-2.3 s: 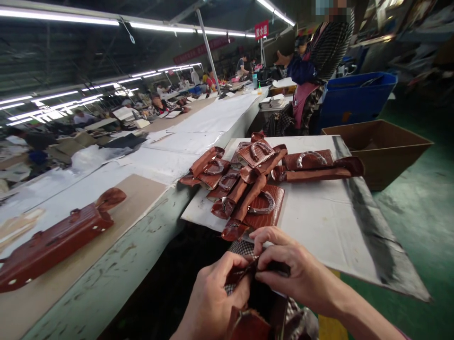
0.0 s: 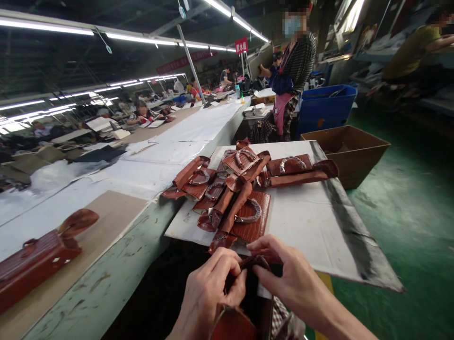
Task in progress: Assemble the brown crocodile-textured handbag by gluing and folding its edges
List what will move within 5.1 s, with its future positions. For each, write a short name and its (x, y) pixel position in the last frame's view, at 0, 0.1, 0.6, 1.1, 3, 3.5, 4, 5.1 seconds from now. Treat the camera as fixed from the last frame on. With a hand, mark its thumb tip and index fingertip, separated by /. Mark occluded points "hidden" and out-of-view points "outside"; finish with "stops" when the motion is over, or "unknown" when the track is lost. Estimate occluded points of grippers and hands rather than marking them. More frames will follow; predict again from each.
brown crocodile-textured handbag: (245, 308) (246, 307) (254, 314) (255, 310) hidden hidden (250, 291) (240, 317)
left hand: (235, 271)/(235, 283) (235, 271)/(236, 283) (247, 280)/(247, 290) (247, 271)/(248, 285) unknown
right hand: (260, 271)/(253, 257) (264, 266)/(259, 254) (280, 273)/(269, 276) (279, 271)/(273, 277) unknown

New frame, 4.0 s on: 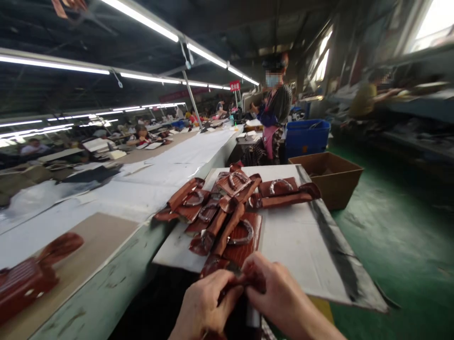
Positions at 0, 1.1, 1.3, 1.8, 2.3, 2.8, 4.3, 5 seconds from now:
brown crocodile-textured handbag: (241, 310) (232, 337) (234, 336) (236, 317) (242, 309) (237, 318) (237, 330) (238, 336)
left hand: (235, 302)/(238, 295) (232, 304)/(232, 303) (232, 298)/(233, 302) (236, 283)/(237, 292) (243, 282)/(242, 285) (237, 287)/(237, 294) (221, 286)/(226, 290) (229, 297)/(236, 305)
right hand: (252, 294)/(243, 283) (236, 286)/(231, 290) (238, 288)/(232, 289) (249, 279)/(241, 275) (255, 275)/(247, 273) (256, 281)/(253, 280) (247, 283)/(244, 291) (250, 281)/(247, 289)

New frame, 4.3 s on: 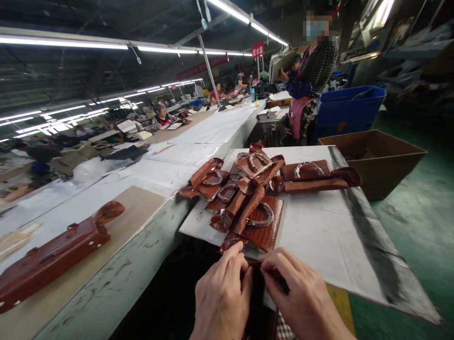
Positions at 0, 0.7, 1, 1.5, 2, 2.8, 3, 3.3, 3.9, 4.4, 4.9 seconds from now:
left hand: (241, 266)/(247, 270) (250, 279)/(257, 287) (252, 280)/(256, 283) (243, 275)/(251, 281) (244, 276)/(254, 284) (251, 278)/(257, 284) (248, 271)/(252, 283) (247, 273)/(252, 281) (248, 281)/(257, 288) (250, 277)/(266, 282) (249, 279)/(255, 288)
right hand: (270, 269)/(266, 276) (273, 267)/(269, 274) (273, 275)/(262, 280) (270, 275)/(267, 282) (270, 279)/(268, 285) (271, 272)/(267, 283) (264, 270)/(267, 279) (268, 285)/(270, 290) (272, 288)/(264, 291) (273, 284)/(267, 287) (275, 283)/(266, 286)

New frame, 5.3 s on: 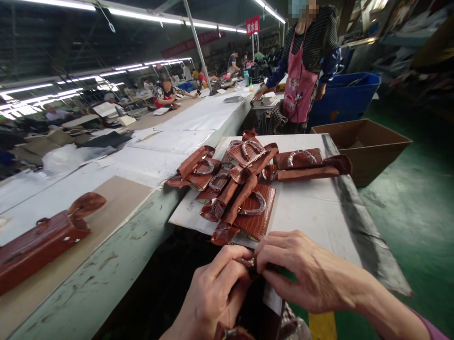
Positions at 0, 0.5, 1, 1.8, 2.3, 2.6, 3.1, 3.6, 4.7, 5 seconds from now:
brown crocodile-textured handbag: (254, 312) (253, 315) (250, 317) (251, 316) (253, 314) (253, 313) (253, 311) (253, 309) (256, 317) (261, 318)
left hand: (242, 276)/(249, 291) (242, 278)/(248, 292) (242, 278)/(245, 293) (243, 276)/(245, 291) (242, 275)/(243, 290) (243, 272)/(253, 276) (250, 268)/(254, 272) (252, 269)/(255, 271) (246, 275)/(256, 286) (254, 276)/(258, 288)
right hand: (271, 275)/(265, 280) (264, 270)/(257, 279) (259, 275)/(266, 285) (259, 277)/(265, 287) (270, 269)/(264, 281) (273, 271)/(265, 279) (270, 266)/(264, 274) (276, 270)/(266, 249) (275, 286)/(264, 281) (284, 279)/(276, 286)

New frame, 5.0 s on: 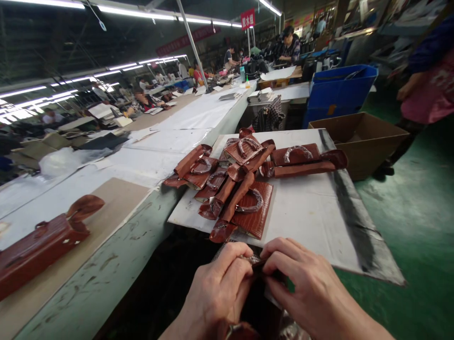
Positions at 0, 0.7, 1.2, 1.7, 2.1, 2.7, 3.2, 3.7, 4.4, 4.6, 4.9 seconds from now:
brown crocodile-textured handbag: (253, 312) (266, 318) (263, 330) (264, 336) (267, 335) (261, 337) (256, 331) (257, 316) (260, 312) (260, 312) (255, 310)
left hand: (246, 272)/(250, 283) (252, 284)/(263, 290) (254, 287)/(266, 286) (252, 295)/(262, 302) (251, 294)/(265, 299) (250, 293)/(261, 296) (247, 287)/(262, 286) (254, 280)/(263, 284) (249, 269)/(252, 287) (249, 266)/(252, 284) (251, 264)/(241, 272)
right hand: (276, 274)/(267, 281) (281, 282)/(278, 289) (277, 289)/(273, 298) (282, 294)/(278, 302) (283, 291)/(279, 300) (277, 293)/(271, 302) (272, 290)/(260, 293) (278, 283)/(268, 280) (276, 282)/(265, 268) (274, 282)/(264, 267) (263, 280)/(260, 266)

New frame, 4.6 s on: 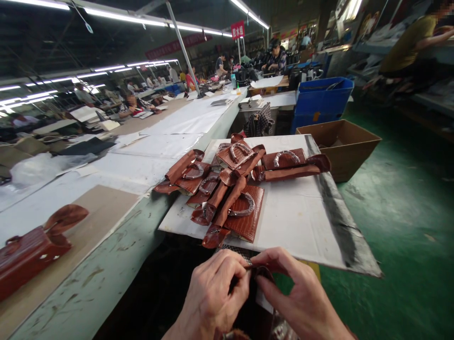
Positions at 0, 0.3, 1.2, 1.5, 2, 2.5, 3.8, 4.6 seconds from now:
brown crocodile-textured handbag: (253, 312) (248, 311) (238, 312) (240, 311) (252, 294) (243, 317) (244, 301) (238, 301)
left hand: (242, 268)/(245, 285) (243, 266)/(234, 275) (231, 278)/(238, 280) (236, 276)/(237, 278) (249, 267)/(261, 267) (233, 285)/(240, 296) (241, 269)/(244, 276) (238, 269)/(240, 277)
right hand: (266, 282)/(256, 268) (255, 281)/(252, 268) (246, 267)/(240, 272) (246, 267)/(241, 270) (272, 277)/(264, 259) (259, 295)/(249, 290) (255, 267)/(252, 266) (250, 262)/(247, 271)

